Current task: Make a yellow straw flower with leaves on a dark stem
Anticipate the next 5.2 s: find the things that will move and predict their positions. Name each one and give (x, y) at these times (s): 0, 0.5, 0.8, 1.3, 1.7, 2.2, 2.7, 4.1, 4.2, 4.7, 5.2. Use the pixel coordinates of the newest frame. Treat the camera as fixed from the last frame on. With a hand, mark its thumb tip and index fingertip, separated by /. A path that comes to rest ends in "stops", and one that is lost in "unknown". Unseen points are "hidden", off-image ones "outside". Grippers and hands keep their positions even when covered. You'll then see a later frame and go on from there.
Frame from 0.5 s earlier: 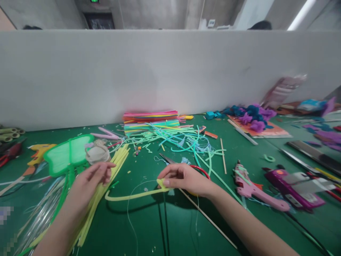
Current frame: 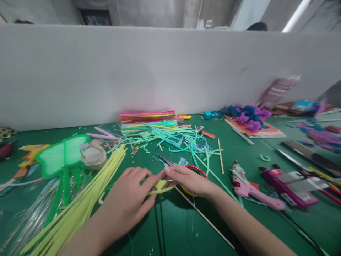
yellow pipe-cleaner flower on a dark stem: (160, 186) (161, 185) (161, 185) (158, 187) (160, 188) (162, 186) (155, 188) (153, 189) stops
left hand: (155, 193)/(164, 179) (157, 190)/(160, 182) (157, 189)/(159, 182) (150, 191)/(152, 183) (152, 186)/(154, 189) (152, 182)/(147, 163) (150, 181)/(148, 179) (154, 189)/(153, 186) (154, 189)/(153, 188) (155, 192)/(149, 189) (155, 192)/(148, 189)
right hand: (165, 169)/(154, 180) (164, 190)/(155, 181) (165, 192)/(154, 180) (161, 194)/(154, 184) (163, 194)/(156, 187) (165, 195)/(159, 185) (157, 195)/(150, 185) (159, 187)/(155, 182) (159, 186)/(154, 181) (159, 173)/(158, 178) (155, 174)/(160, 187)

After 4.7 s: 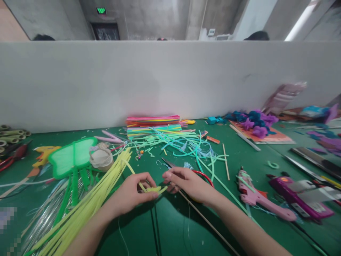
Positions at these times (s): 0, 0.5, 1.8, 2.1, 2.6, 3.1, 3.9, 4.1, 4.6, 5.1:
left hand: (161, 195)/(155, 192) (161, 195)/(154, 192) (157, 195)/(152, 191) (159, 195)/(153, 192) (159, 194)/(153, 192) (158, 197)/(153, 193) (153, 196)/(150, 193) (153, 196)/(150, 192) (153, 193)/(151, 189) (147, 189)/(148, 182)
right hand: (165, 177)/(163, 182) (161, 177)/(166, 191) (163, 190)/(163, 194) (163, 177)/(163, 190) (156, 186)/(159, 195) (155, 189)/(158, 191) unknown

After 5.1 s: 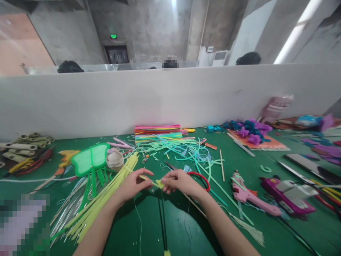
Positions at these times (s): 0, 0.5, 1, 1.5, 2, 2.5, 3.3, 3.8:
left hand: (154, 181)/(154, 177) (154, 178)/(152, 180) (155, 174)/(155, 165) (154, 174)/(155, 156) (149, 170)/(149, 175) (155, 177)/(154, 180) (158, 182)/(154, 179) (155, 179)/(152, 176)
right hand: (162, 178)/(162, 185) (160, 182)/(159, 187) (153, 183)/(153, 184) (153, 180)/(153, 181) (158, 178)/(158, 179) (155, 180)/(156, 182) (156, 183)/(156, 182) (156, 173)/(156, 178)

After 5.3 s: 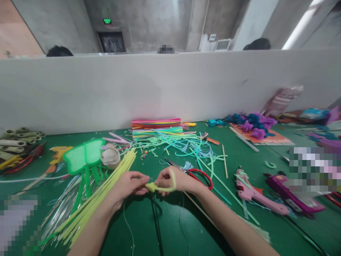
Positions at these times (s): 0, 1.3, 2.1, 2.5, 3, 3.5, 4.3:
left hand: (152, 178)/(149, 181) (153, 183)/(149, 188) (153, 182)/(148, 188) (151, 175)/(151, 185) (150, 182)/(151, 181) (151, 184)/(151, 183) (155, 190)/(156, 184)
right hand: (153, 185)/(157, 188) (152, 182)/(158, 186) (151, 180)/(157, 185) (155, 165)/(155, 182) (152, 181)/(153, 177) (149, 185)/(151, 183) (205, 185)/(198, 174)

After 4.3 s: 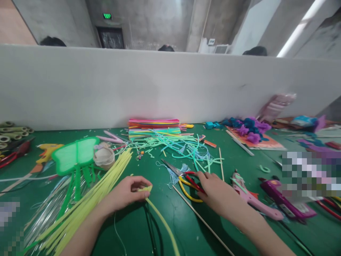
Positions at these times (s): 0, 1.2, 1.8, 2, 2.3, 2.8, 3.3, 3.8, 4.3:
yellow pipe-cleaner flower on a dark stem: (147, 191) (147, 192) (144, 192) (145, 193) (145, 192) (147, 192) (146, 193) (146, 192) (142, 197)
scissors with red and yellow handles: (186, 179) (192, 186) (182, 202) (184, 198) (183, 195) (183, 191) (182, 190) (183, 174) (181, 183)
right hand: (203, 189)/(195, 178) (191, 193)/(184, 176) (188, 204)/(178, 189) (188, 199)/(179, 186) (191, 193)/(179, 183) (188, 187)/(183, 184) (183, 183)/(182, 184) (178, 187)/(188, 172) (173, 178)/(171, 174)

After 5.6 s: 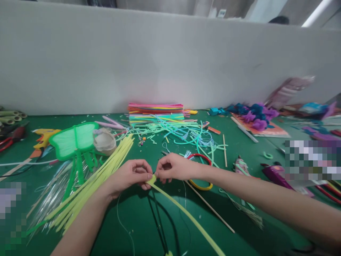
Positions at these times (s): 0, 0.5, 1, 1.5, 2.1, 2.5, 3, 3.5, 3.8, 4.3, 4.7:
yellow pipe-cleaner flower on a dark stem: (151, 181) (151, 179) (154, 177) (154, 177) (156, 170) (162, 166) (158, 169) (157, 172) (157, 174) stops
left hand: (155, 176)/(152, 175) (153, 172)/(151, 174) (150, 171)/(146, 179) (152, 174)/(150, 180) (150, 162)/(151, 171) (154, 167)/(151, 157) (153, 168)/(150, 167) (154, 167)/(150, 172) (153, 169)/(152, 172) (151, 167)/(154, 174) (153, 172)/(154, 176)
right hand: (155, 177)/(158, 178) (157, 175)/(158, 178) (159, 174)/(161, 176) (158, 174)/(160, 176) (160, 166)/(161, 169) (162, 161)/(158, 161) (157, 166)/(152, 161) (163, 172)/(160, 167) (161, 173)/(158, 169) (162, 173)/(159, 170) (163, 176)/(159, 172)

